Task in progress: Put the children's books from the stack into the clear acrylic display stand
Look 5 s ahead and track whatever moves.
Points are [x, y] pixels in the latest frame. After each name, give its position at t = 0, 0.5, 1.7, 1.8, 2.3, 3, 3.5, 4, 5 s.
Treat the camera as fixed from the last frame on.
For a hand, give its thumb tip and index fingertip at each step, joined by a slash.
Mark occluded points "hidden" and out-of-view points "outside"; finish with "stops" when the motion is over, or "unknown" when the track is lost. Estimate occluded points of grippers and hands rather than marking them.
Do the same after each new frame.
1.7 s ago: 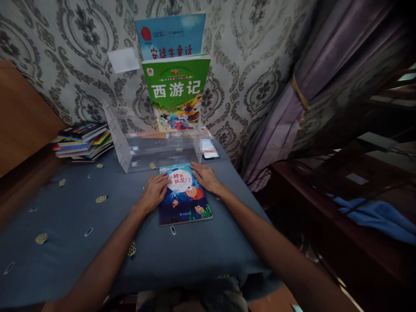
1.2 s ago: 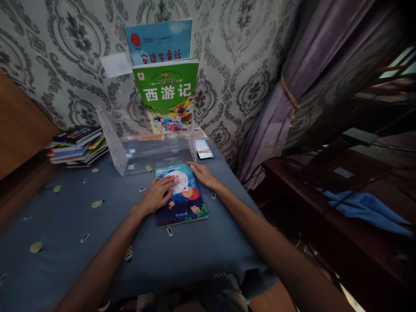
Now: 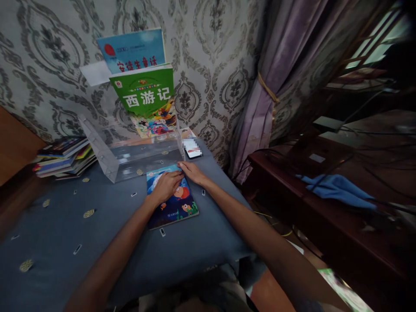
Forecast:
left hand: [180, 180]/[186, 177] [187, 205]/[195, 201] [181, 226]/[187, 207] [179, 222]/[184, 205] [167, 206]/[168, 195] [167, 206]/[166, 193] [167, 206]/[167, 193] [162, 196]/[155, 184] [152, 176]/[158, 178]
right hand: [179, 164]/[175, 164] [178, 163]/[174, 165] [179, 168]/[174, 165] [179, 170]/[175, 166] [142, 187]/[140, 184] [178, 175]/[173, 169] [178, 196]/[175, 186] [179, 203]/[174, 191] [175, 189]/[177, 171]

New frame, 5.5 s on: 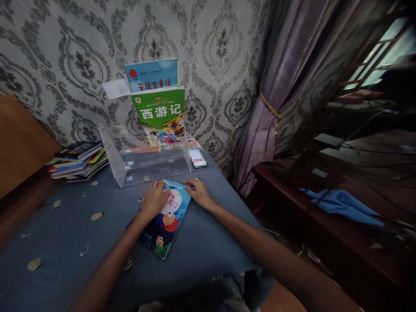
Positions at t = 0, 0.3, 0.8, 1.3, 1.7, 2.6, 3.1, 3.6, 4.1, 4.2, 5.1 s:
dark blue children's book with a carp on the cover: [164, 217] [161, 215] [158, 209] [159, 208] [160, 208] [157, 210] [176, 211] stops
left hand: [168, 190]/[168, 186] [190, 207]/[185, 191] [186, 206]/[184, 195] [187, 206]/[184, 195] [186, 203]/[185, 195] [169, 195]/[168, 190] [156, 190]/[156, 191] [157, 191]/[158, 191] [157, 192]/[159, 188] stops
right hand: [186, 187]/[181, 184] [187, 186]/[182, 185] [186, 194]/[183, 192] [191, 189]/[185, 190] [191, 185]/[185, 184] [185, 193]/[182, 193] [183, 185]/[178, 183] [181, 190]/[176, 183] [180, 193]/[177, 185] [181, 197]/[178, 187] [199, 244]/[184, 230]

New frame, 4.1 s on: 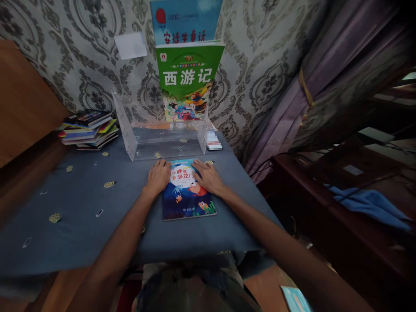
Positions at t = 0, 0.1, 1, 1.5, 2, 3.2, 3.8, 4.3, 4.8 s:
left hand: [169, 169]/[171, 165] [169, 169]/[171, 166] [169, 169]/[171, 164] [177, 181]/[174, 170] [188, 221]/[189, 202] unknown
right hand: [193, 173]/[190, 164] [193, 177]/[191, 167] [211, 222]/[198, 207] [210, 221]/[198, 209] [209, 221]/[198, 208] [192, 170]/[190, 163] [198, 162]/[196, 151] [192, 161]/[185, 157] [197, 158]/[195, 151]

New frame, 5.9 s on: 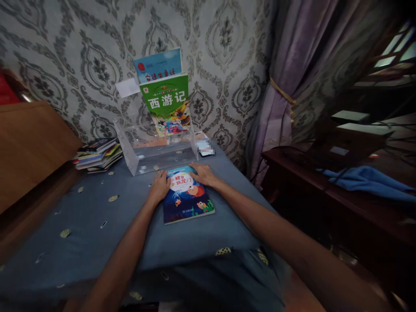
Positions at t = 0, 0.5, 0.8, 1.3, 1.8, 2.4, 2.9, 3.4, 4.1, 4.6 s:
left hand: [168, 178]/[168, 173] [167, 178]/[167, 173] [167, 178]/[167, 173] [168, 178]/[167, 174] [168, 179]/[169, 175] [167, 182]/[175, 176] [186, 177]/[191, 171] [188, 175]/[192, 169] [211, 208]/[210, 197] [213, 215]/[210, 197]

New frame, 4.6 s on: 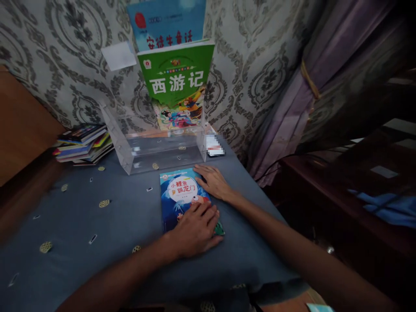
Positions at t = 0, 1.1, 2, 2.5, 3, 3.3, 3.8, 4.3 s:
dark blue children's book with a carp on the cover: [187, 204] [187, 204] [187, 204] [189, 202] [187, 204] [185, 203] [177, 194] [177, 196]
left hand: [225, 240]/[220, 213] [223, 229]/[218, 208] [219, 229]/[215, 208] [187, 206]/[188, 193] [178, 202]/[176, 188] [177, 194]/[180, 183] [201, 216]/[199, 190] [202, 211]/[200, 201]
right hand: [196, 178]/[192, 170] [172, 189]/[164, 181] [196, 180]/[190, 173] [210, 218]/[200, 201] [207, 240]/[197, 207] [189, 258]/[182, 225] [169, 264]/[159, 246] [222, 186]/[212, 182]

